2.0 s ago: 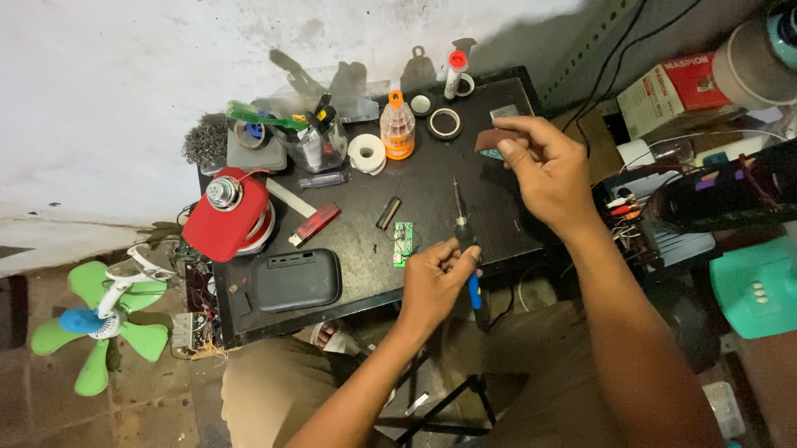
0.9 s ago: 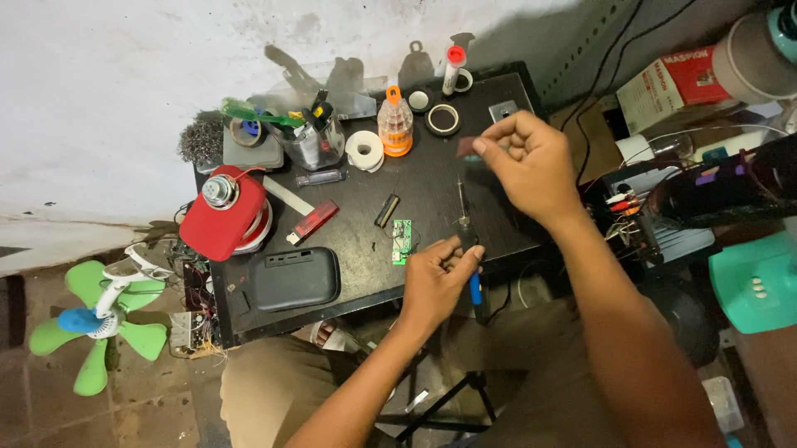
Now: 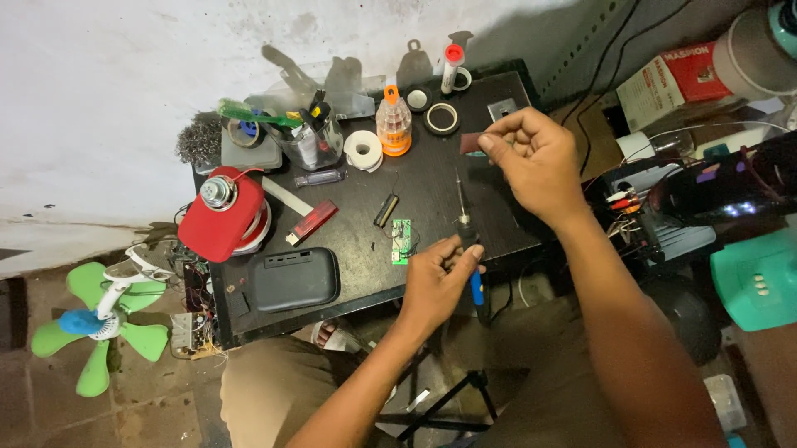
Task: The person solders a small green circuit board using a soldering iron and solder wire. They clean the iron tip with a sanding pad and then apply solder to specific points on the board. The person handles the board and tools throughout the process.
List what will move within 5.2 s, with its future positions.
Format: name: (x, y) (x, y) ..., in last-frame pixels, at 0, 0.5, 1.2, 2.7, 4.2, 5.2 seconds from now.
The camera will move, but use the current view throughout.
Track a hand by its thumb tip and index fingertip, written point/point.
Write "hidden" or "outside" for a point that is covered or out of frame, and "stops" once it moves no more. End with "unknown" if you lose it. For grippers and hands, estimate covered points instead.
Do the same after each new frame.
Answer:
reddish-brown sanding pad: (472, 144) (473, 145) (468, 153) (461, 157) (459, 161) (481, 138)
left hand: (473, 253)/(474, 237) (472, 252)/(482, 240) (469, 250)/(483, 241) (481, 252)/(462, 251) (461, 248)/(485, 238) (463, 248)/(484, 239)
right hand: (485, 138)/(487, 132) (485, 138)/(487, 132) (479, 145)/(481, 138) (471, 155)/(477, 148) (466, 148)/(471, 143) (495, 129)/(496, 120)

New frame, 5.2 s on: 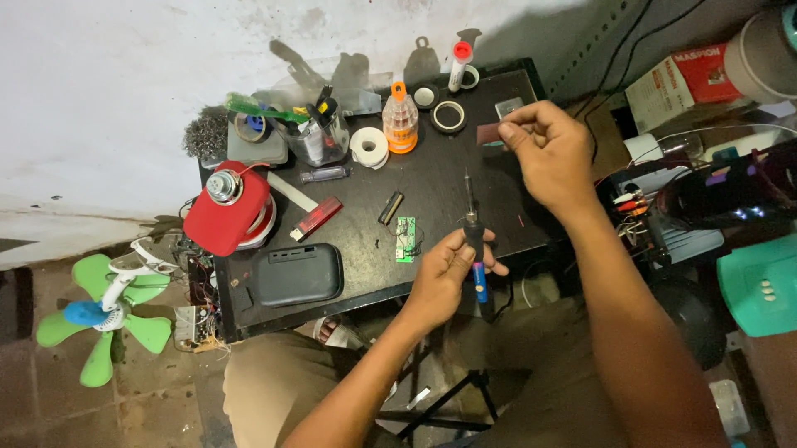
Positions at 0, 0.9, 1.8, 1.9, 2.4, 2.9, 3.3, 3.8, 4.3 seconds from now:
blue and black soldering iron: (476, 241) (481, 223) (544, 181) (550, 173) (535, 167) (530, 172) (521, 174) (516, 176) (514, 179)
reddish-brown sanding pad: (491, 136) (468, 150) stops
black cylindrical battery: (391, 207) (391, 207) (391, 207) (391, 207) hidden hidden hidden (378, 217) (377, 222)
left hand: (470, 246)/(491, 237) (488, 228)/(482, 213) (427, 231)/(432, 222) (398, 202)/(394, 188) (399, 178)/(394, 166) (399, 191)/(406, 193) (397, 201)/(408, 205) (385, 194)/(385, 196) (396, 199)/(394, 199)
right hand: (505, 126)/(506, 118) (483, 303)/(467, 282) (571, 187)/(560, 198) (576, 173)/(564, 186) (565, 162)/(548, 163) (562, 163)/(544, 160) (554, 165)/(533, 159) (547, 167)/(528, 161) (541, 170)/(524, 162)

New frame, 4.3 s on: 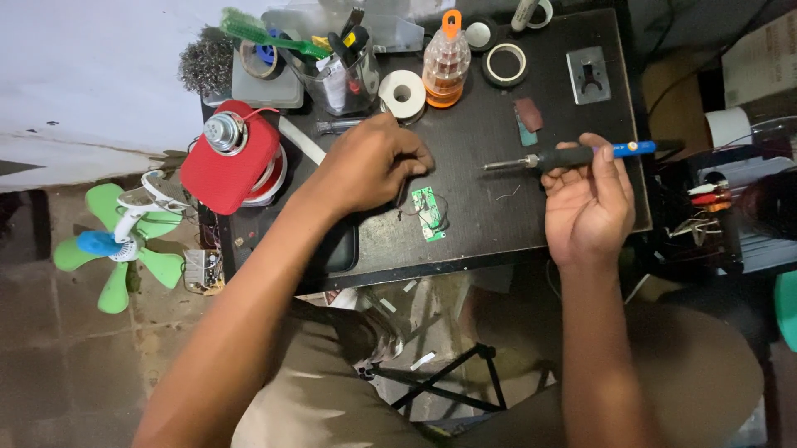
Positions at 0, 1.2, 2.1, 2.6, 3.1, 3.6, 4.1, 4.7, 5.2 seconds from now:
small green circuit board: (428, 214) (429, 216) (428, 207) (426, 203) (433, 191) (441, 187) (439, 198) stops
black cylindrical battery: (401, 193) hidden hidden (414, 151) (413, 147) (413, 147) hidden hidden hidden
left hand: (426, 168)/(423, 168) (424, 173)/(421, 176) (432, 168)/(428, 168) (414, 183)/(401, 161) (440, 217)/(424, 176) (434, 193)/(430, 166) (432, 149)/(437, 129) (433, 137)/(437, 151) (441, 140)/(439, 158)
right hand: (608, 150)/(586, 137) (612, 144)/(592, 130) (618, 141)/(597, 128) (617, 143)/(597, 129) (614, 139)/(596, 126) (615, 137)/(597, 123) (616, 140)/(597, 126) (616, 141)/(596, 126) (609, 138)/(589, 121)

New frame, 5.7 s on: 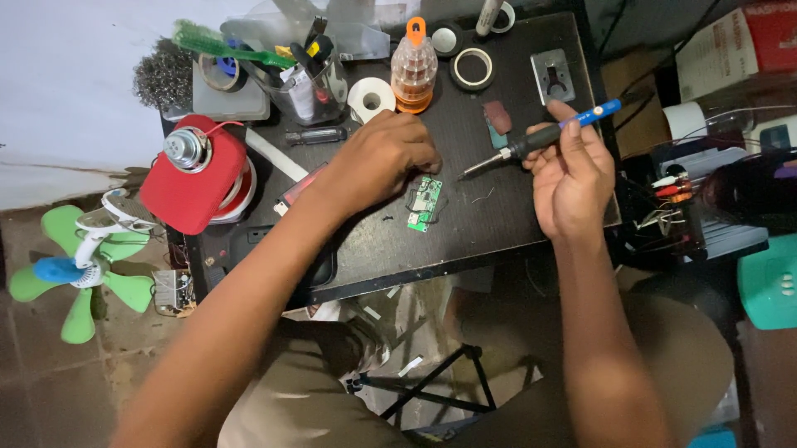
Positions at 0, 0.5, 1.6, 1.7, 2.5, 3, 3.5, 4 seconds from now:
blue and black soldering iron: (543, 137) (527, 131) (517, 128) (518, 128) (528, 135) (546, 137) stops
left hand: (432, 162)/(424, 173) (431, 159)/(423, 172) (430, 156)/(432, 175) (430, 156)/(434, 174) (429, 153)/(426, 165) (430, 146)/(429, 154) (438, 148)/(436, 145) (434, 144)/(436, 143)
right hand: (573, 123)/(552, 105) (553, 114)/(541, 97) (541, 109)/(531, 94) (542, 110)/(532, 94) (556, 115)/(542, 97) (577, 118)/(562, 96) (569, 120)/(555, 98) (570, 121)/(555, 99)

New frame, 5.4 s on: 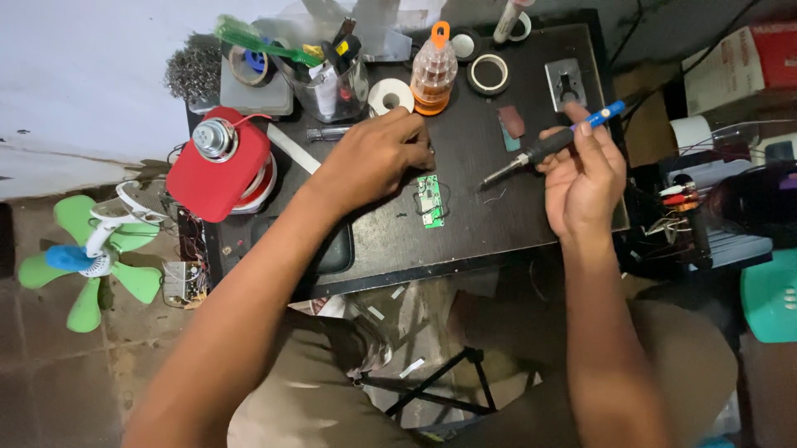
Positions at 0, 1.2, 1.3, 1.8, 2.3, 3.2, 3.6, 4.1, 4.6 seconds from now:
blue and black soldering iron: (553, 144) (520, 127) (520, 126) (502, 122) (496, 123) stops
left hand: (424, 150)/(419, 167) (410, 162)/(427, 168) stops
right hand: (585, 127)/(571, 107) (546, 105)/(534, 88) (542, 103)/(532, 87) (523, 96)/(514, 82) (514, 97)/(506, 81) stops

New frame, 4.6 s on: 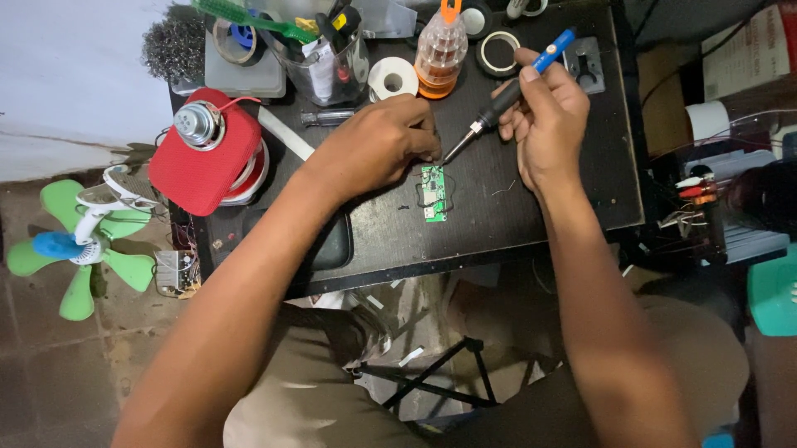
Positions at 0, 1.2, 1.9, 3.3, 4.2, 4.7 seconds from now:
blue and black soldering iron: (504, 100) (502, 99) (511, 101) (525, 92) (656, 51) (614, 57)
small green circuit board: (433, 194) (433, 194) (433, 194) (433, 194) (476, 143) (464, 170)
left hand: (411, 146)/(435, 151) (410, 147)/(436, 151) (411, 146)/(433, 150) (416, 147)/(435, 149) (468, 150)/(470, 144) (463, 174)/(473, 165)
right hand: (524, 70)/(516, 55) (521, 71)/(513, 55) (533, 70)/(521, 56) (554, 62)/(533, 49) (675, 70)/(667, 75) (633, 76)/(623, 82)

